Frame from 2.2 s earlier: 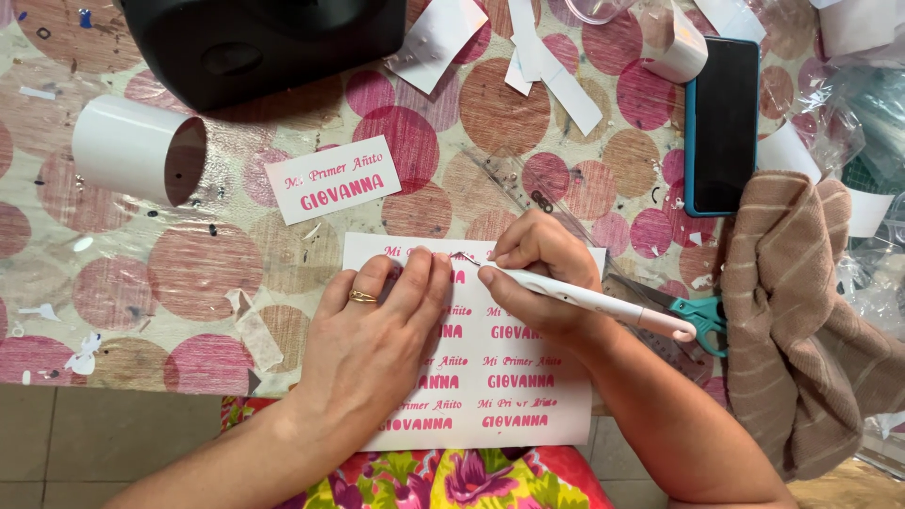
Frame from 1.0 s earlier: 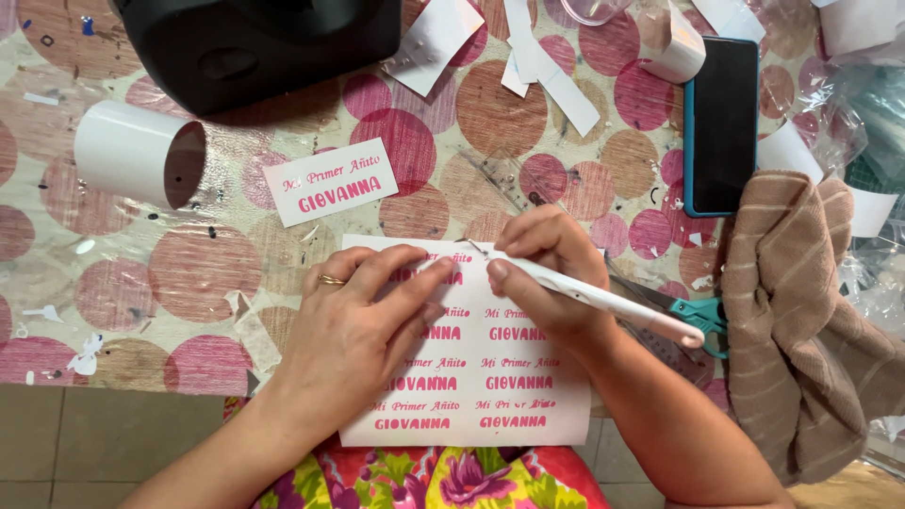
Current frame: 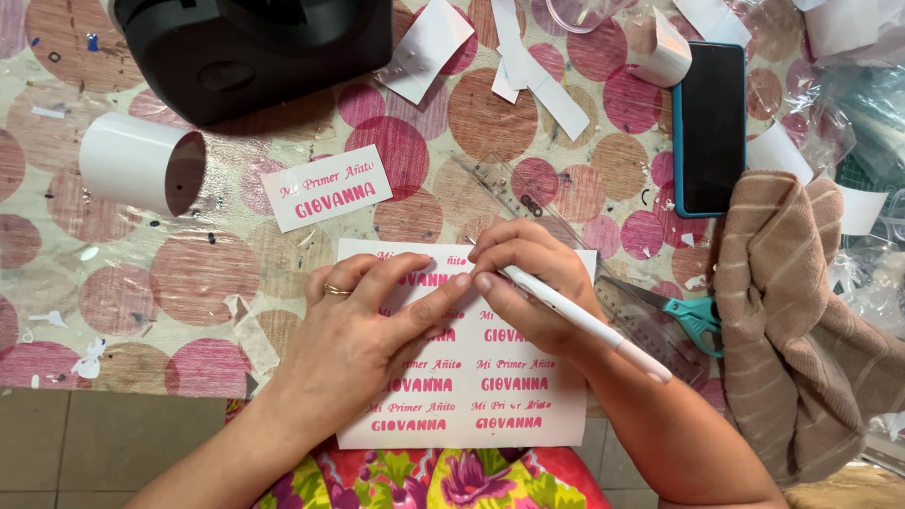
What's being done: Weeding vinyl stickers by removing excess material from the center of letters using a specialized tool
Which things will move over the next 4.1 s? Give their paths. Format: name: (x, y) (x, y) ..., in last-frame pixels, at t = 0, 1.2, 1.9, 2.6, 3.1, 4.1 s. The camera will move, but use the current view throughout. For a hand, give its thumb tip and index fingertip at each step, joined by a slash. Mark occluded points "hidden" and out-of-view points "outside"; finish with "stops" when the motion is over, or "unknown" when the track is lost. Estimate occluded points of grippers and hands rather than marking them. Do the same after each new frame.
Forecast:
white weeding tool with hooked metal tip: (571, 311) (529, 352) (576, 348) (577, 329) (569, 356) (578, 358)
left hand: (437, 331)/(466, 285) (420, 295)/(420, 304) (419, 290)/(419, 300) (417, 290)/(419, 298) (420, 288)/(420, 300) (420, 295)/(422, 303)
right hand: (479, 275)/(478, 277) (451, 285)/(453, 282) (482, 301)/(497, 298) (474, 312)/(503, 301) (469, 322)/(494, 319) (477, 324)/(502, 323)

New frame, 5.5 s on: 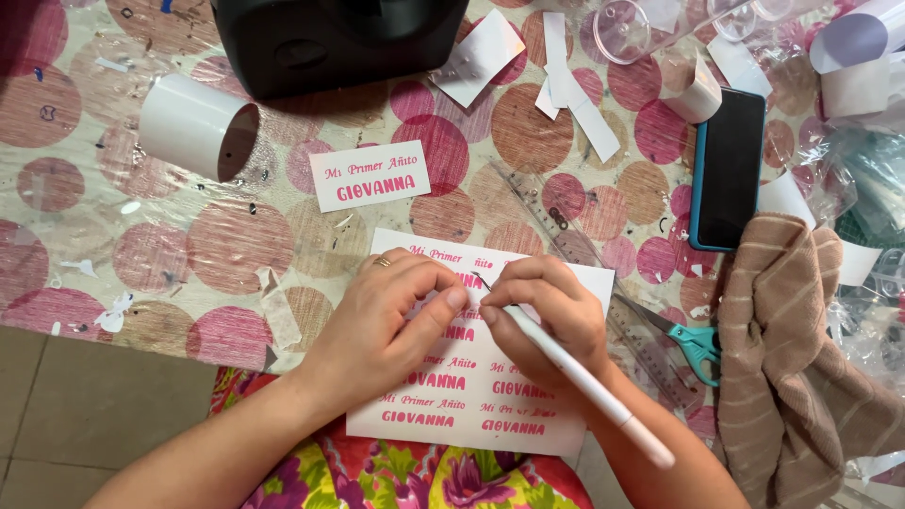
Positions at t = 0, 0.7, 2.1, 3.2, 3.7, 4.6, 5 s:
white weeding tool with hooked metal tip: (571, 368) (590, 346) (613, 357) (600, 370) (561, 376) (551, 379) (553, 379)
left hand: (459, 295)/(461, 304) (463, 309)/(460, 312) (464, 303)/(461, 312) (464, 305)/(460, 309) (462, 311)/(461, 313) stops
right hand: (487, 304)/(492, 307) (495, 306)/(504, 296) (511, 327)/(540, 323) (502, 314)/(521, 313) (479, 312)/(479, 303) (482, 310)/(483, 310) (483, 313)/(481, 313)

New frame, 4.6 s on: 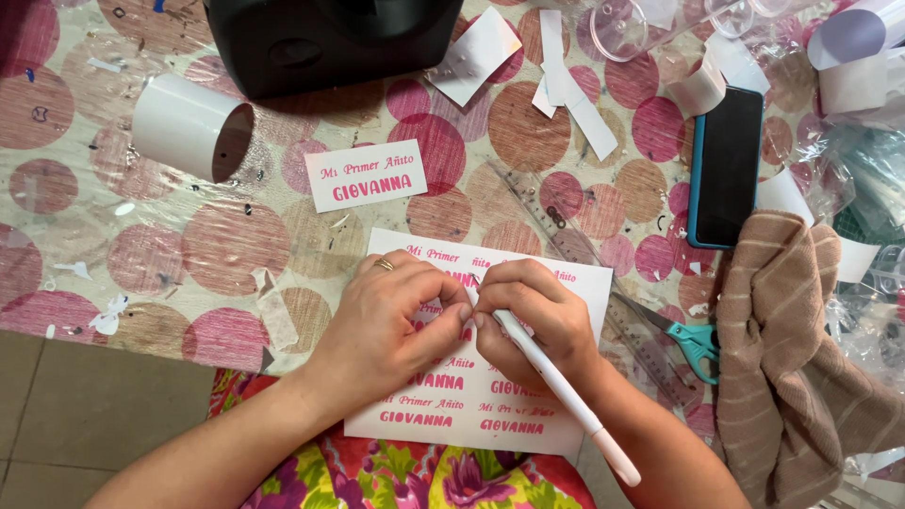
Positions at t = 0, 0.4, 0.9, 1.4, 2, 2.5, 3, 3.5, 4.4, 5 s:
white weeding tool with hooked metal tip: (553, 379) (555, 378) (559, 378) (614, 327) (620, 267) (615, 272) stops
left hand: (464, 312)/(456, 317) (464, 314)/(456, 319) (463, 316)/(458, 320) (461, 321)/(464, 328) (474, 263)/(462, 261) (478, 265)/(467, 260) (481, 251)/(466, 254) (492, 239)/(469, 249) (496, 248)/(477, 255) (476, 258)/(481, 229)
right hand: (484, 310)/(484, 310) (485, 313)/(482, 313) (486, 311)/(488, 314) (536, 274)/(548, 255) (535, 261)/(546, 260) (527, 266)/(541, 264) stops

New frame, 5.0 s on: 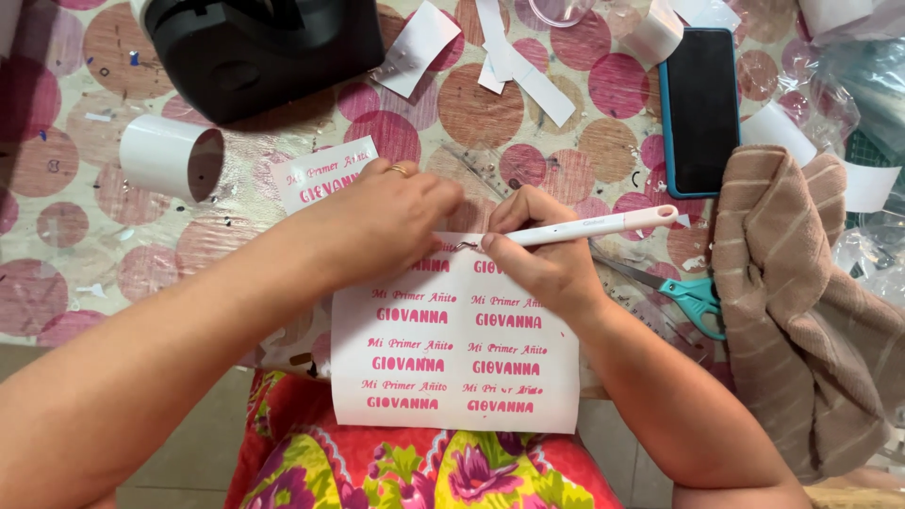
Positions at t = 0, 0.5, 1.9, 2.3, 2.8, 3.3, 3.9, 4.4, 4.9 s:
white weeding tool with hooked metal tip: (570, 230) (569, 228) (567, 240) (551, 246) (552, 256) (556, 259) (555, 259) (553, 268) (554, 259)
left hand: (443, 240)/(445, 213) (420, 255)/(435, 249) (451, 333)/(451, 284) (441, 332)/(438, 281) stops
right hand: (484, 238)/(499, 237) (483, 235)/(498, 230) (481, 239)/(493, 227) (467, 246)/(487, 244) stops

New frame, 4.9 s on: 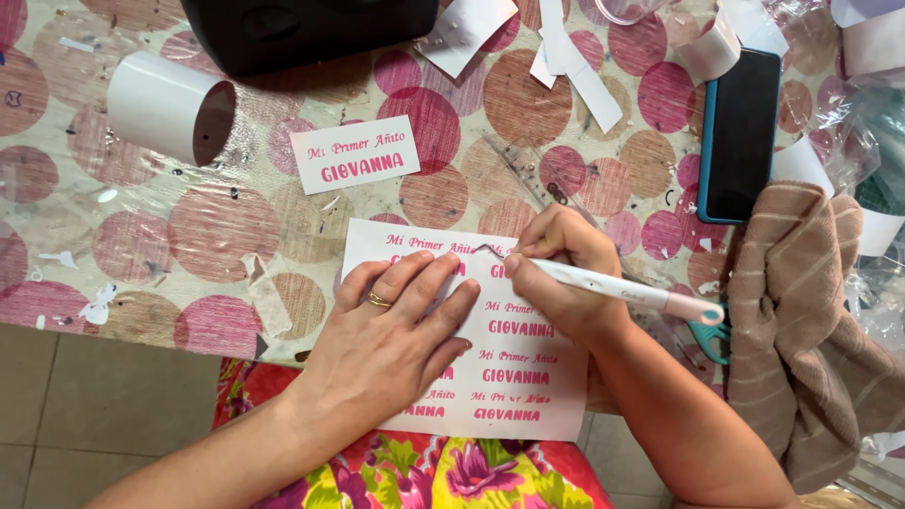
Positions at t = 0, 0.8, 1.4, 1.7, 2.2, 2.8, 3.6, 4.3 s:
white weeding tool with hooked metal tip: (601, 283) (608, 275) (615, 341) (645, 315) (569, 304) (546, 284) stops
left hand: (467, 342)/(471, 287) (466, 341)/(468, 289) (443, 365)/(450, 351) (239, 422)/(224, 446) (398, 372)/(415, 324) (416, 350)/(425, 293) stops
right hand: (510, 258)/(545, 266) (514, 257)/(547, 264) (516, 339)/(544, 331) (552, 289)/(583, 289) (458, 283)/(479, 275) (454, 264)/(484, 266) stops

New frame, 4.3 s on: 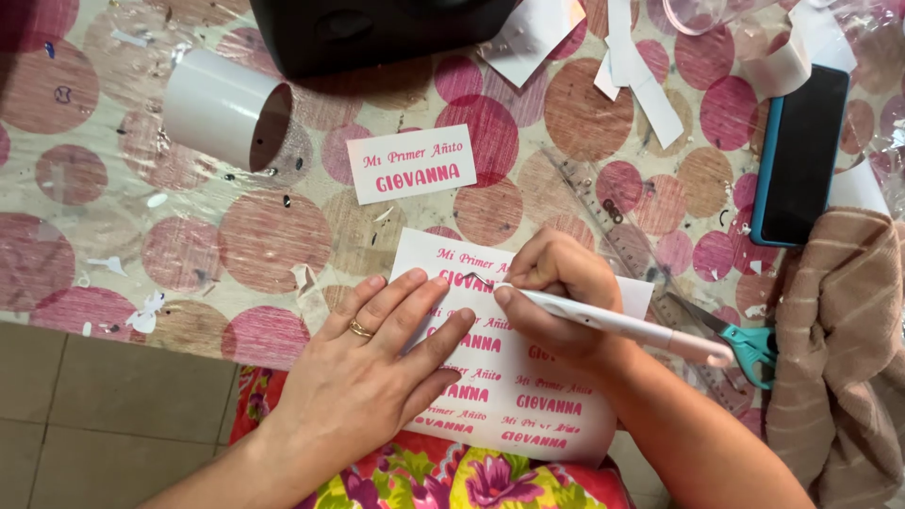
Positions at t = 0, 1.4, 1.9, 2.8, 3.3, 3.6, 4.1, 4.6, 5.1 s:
white weeding tool with hooked metal tip: (601, 320) (604, 314) (609, 303) (604, 311) (599, 311) (595, 313) (593, 304) (584, 322) (583, 319)
left hand: (457, 371)/(470, 314) (450, 301)/(453, 279) (430, 307)/(425, 291) (403, 348)/(410, 322) (432, 305)/(440, 284) (433, 306)/(438, 287) (454, 308)/(439, 284) (433, 305)/(441, 286) (437, 293)/(437, 278)
right hand: (500, 289)/(533, 297) (504, 285)/(535, 292) (511, 280)/(543, 284) (503, 285)/(536, 290) (498, 290)/(530, 292) (495, 291)/(526, 294) (500, 301)/(529, 294) (487, 305)/(515, 304) (489, 302)/(520, 301)

